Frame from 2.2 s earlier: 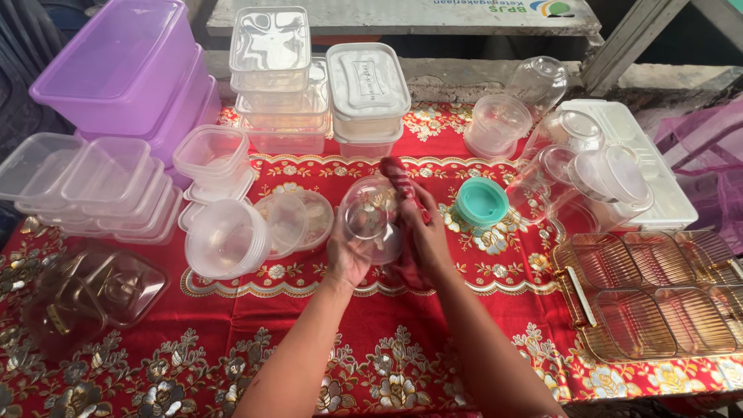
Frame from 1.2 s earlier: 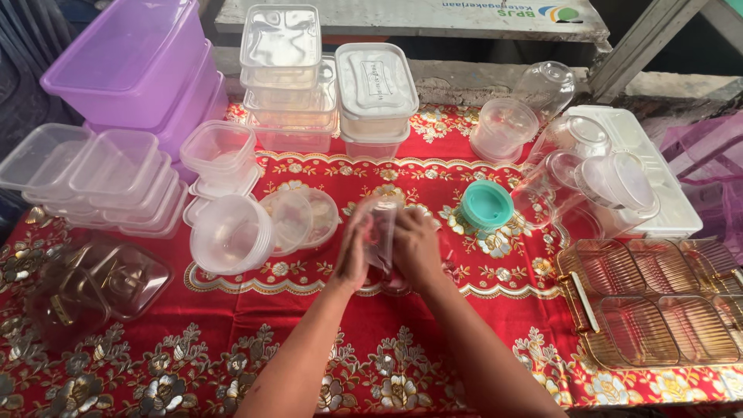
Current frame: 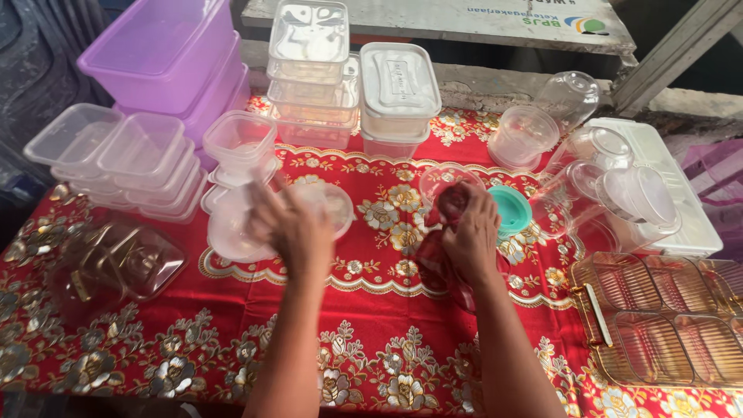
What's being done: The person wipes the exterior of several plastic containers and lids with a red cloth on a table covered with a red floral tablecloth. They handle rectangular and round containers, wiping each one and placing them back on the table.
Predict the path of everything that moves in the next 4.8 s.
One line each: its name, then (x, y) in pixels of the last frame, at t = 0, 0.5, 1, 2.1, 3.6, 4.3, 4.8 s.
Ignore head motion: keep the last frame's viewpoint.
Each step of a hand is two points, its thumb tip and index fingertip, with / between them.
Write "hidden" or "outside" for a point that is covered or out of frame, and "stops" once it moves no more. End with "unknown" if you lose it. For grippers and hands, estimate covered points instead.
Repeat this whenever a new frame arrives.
red checked cloth: (445, 238) (395, 232) (419, 204) (378, 173) (369, 191) (366, 194) (404, 183)
clear round plastic bowl: (449, 190) (458, 171) stops
clear round plastic bowl: (238, 226) (270, 206) (280, 206) (383, 224) (371, 227) (389, 236) (384, 228)
left hand: (324, 209)/(276, 180) (314, 208)/(296, 213) (302, 195)/(284, 210) (354, 205)/(372, 203) (360, 209)/(372, 200) (360, 213)/(376, 205) (354, 209)/(373, 203)
right hand: (452, 226)/(465, 189) (393, 251)/(391, 219) (423, 220)/(423, 189) (392, 179)/(390, 168) (362, 207)/(361, 194) (365, 201)/(370, 197) (415, 200)/(413, 189)

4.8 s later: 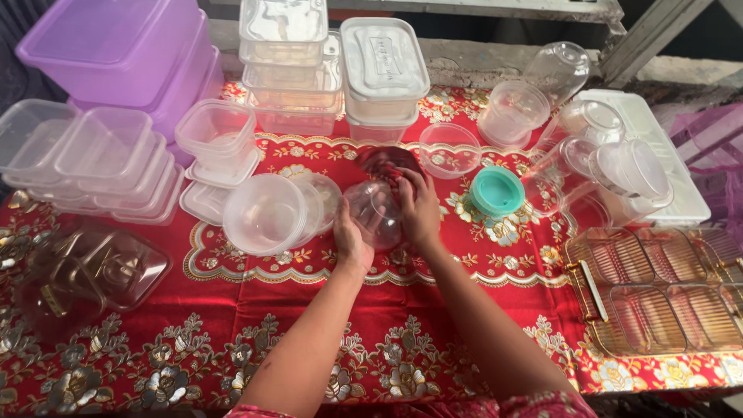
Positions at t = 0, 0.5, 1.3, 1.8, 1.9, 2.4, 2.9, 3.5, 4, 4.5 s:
red checked cloth: (391, 166) (424, 159) (369, 213) (390, 219) (389, 205) (413, 240) (435, 205) (395, 244) (486, 160) (464, 156)
clear round plastic bowl: (374, 214) (383, 208) (382, 211) (379, 219) (379, 219) (387, 217) (404, 228) (372, 213) (480, 121) (446, 149)
left hand: (342, 196)/(361, 189) (351, 199)/(371, 187) (364, 195)/(379, 187) (355, 193)/(379, 185) (362, 192)/(388, 185) (376, 205)/(387, 187) (371, 199)/(398, 191) (347, 191)/(369, 179) (346, 211)/(298, 176) (308, 209)/(282, 214)
right hand: (404, 183)/(401, 173) (426, 187)/(432, 166) (381, 237)/(375, 218) (375, 233)/(369, 226) (385, 235)/(382, 212) (416, 203)/(391, 217) (408, 231)/(407, 217) (377, 259)/(370, 237) (467, 165)/(473, 147) (446, 161)/(461, 144)

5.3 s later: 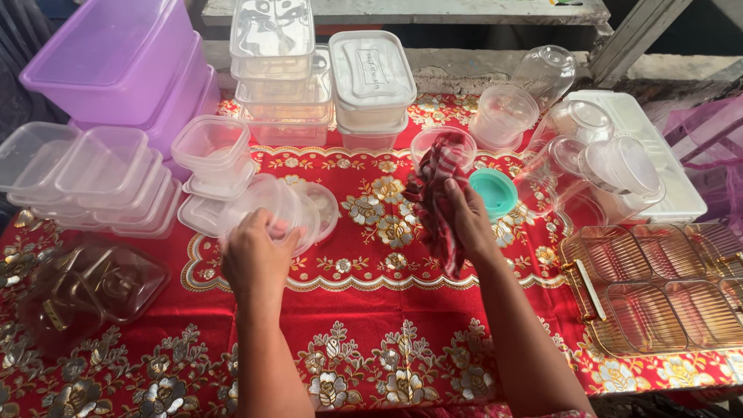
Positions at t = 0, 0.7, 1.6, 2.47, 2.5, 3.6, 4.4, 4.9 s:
red checked cloth: (439, 200) (384, 193) (363, 230) (433, 250) (425, 249) (405, 255) (407, 281) (403, 301)
clear round plastic bowl: (258, 211) (381, 235) (352, 216) (399, 222) (393, 221) (382, 218) (378, 238) (363, 228)
left hand: (301, 231)/(277, 228) (358, 219)/(384, 222) (314, 215)/(351, 202) (405, 245)/(398, 198) (402, 242)/(401, 199) (387, 237)/(369, 189) (353, 208)/(389, 209) (348, 212)/(359, 190)
right hand: (451, 183)/(435, 181) (391, 205)/(387, 196) (355, 271)/(345, 253) (418, 215)/(396, 207) (412, 220)/(393, 208) (398, 240)/(392, 219) (382, 262)/(374, 240) (380, 259)/(369, 239)

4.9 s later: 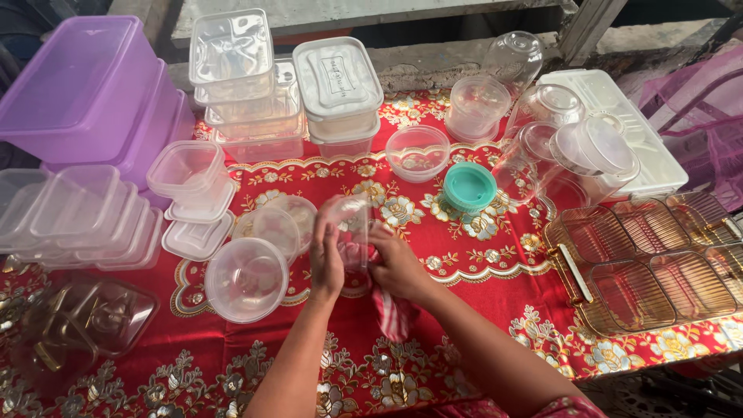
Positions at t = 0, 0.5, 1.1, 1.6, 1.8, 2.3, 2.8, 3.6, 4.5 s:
red checked cloth: (392, 304) (402, 260) (407, 246) (400, 234) (400, 232) (401, 265) (417, 252) (391, 234) (405, 239)
clear round plastic bowl: (346, 236) (344, 220) (417, 148) stops
clear round plastic bowl: (246, 280) (246, 280) (246, 280) (244, 280) (260, 247) (330, 167) (343, 212) (361, 234) (375, 243)
left hand: (326, 222)/(337, 198) (321, 229)/(321, 192) (416, 266)/(402, 224) (416, 270)/(403, 227) (414, 270)/(404, 227) (357, 227)/(366, 208) (316, 217)/(345, 203) (340, 220)/(370, 201) (339, 213)/(379, 211)
right hand: (366, 265)/(353, 245) (371, 263)/(362, 221) (409, 175)/(407, 166) (280, 311)/(249, 304) (281, 288)/(279, 275) (338, 207)/(332, 200) (384, 255)/(371, 244) (385, 234)/(375, 215) (398, 248)/(395, 204)

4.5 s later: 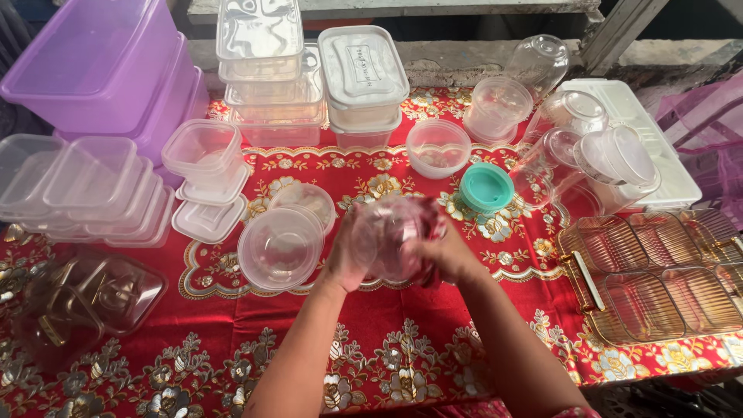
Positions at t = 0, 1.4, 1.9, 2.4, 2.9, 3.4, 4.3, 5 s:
red checked cloth: (418, 238) (407, 229) (416, 217) (397, 241) (434, 234) (419, 236) (409, 243) (392, 216)
clear round plastic bowl: (385, 239) (381, 236) (387, 239) (367, 220) (360, 221) (447, 151) (437, 152) (437, 152)
clear round plastic bowl: (280, 247) (280, 247) (280, 247) (280, 247) (280, 247) (280, 247) (275, 230) (375, 240)
clear round plastic bowl: hidden hidden hidden hidden hidden hidden (290, 241) (282, 281)
left hand: (352, 207)/(391, 208) (375, 232)/(387, 221) (364, 221)/(379, 217) (380, 243)/(373, 223) (317, 214)/(328, 216) (378, 227)/(357, 198) (306, 226)/(272, 234) (365, 225)/(382, 228)
right hand: (410, 246)/(409, 202) (368, 262)/(365, 242) (414, 193)/(406, 190) (355, 282)/(346, 262) (405, 221)/(402, 200) (455, 187)/(453, 173) (385, 253)/(384, 209) (389, 250)/(392, 240)

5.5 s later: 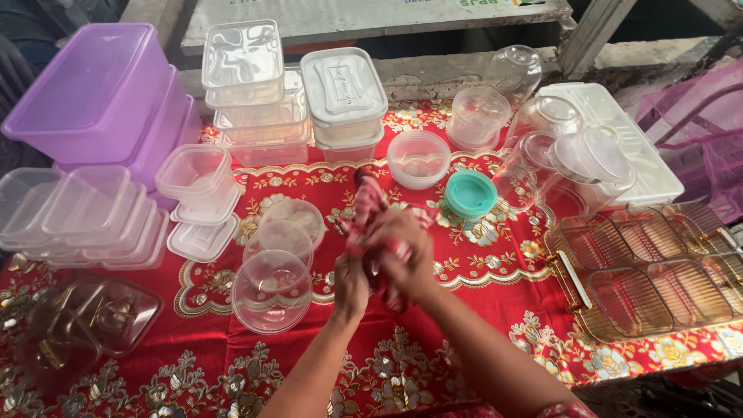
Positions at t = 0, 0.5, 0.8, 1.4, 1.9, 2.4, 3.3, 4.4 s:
red checked cloth: (377, 226) (361, 233) (394, 244) (406, 259) (386, 265) (422, 306) (413, 329) (404, 301)
clear round plastic bowl: (371, 250) (348, 254) (355, 241) (374, 237) (370, 240) (392, 248) (374, 197) (414, 163)
clear round plastic bowl: (271, 291) (271, 291) (271, 291) (271, 291) (271, 291) (271, 291) (271, 291) (259, 302)
left hand: (360, 243)/(377, 250) (353, 239)/(356, 220) (317, 228)/(336, 214) (374, 245)/(341, 207) (340, 221)/(370, 210) (402, 269)/(374, 214) (364, 230)/(339, 205) (409, 271)/(405, 237)
right hand: (379, 254)/(374, 243) (341, 286)/(332, 264) (399, 215)/(392, 205) (411, 216)/(390, 216) (372, 258)/(364, 230) (407, 244)/(389, 228) (391, 244)/(378, 225) (306, 320)/(283, 303)

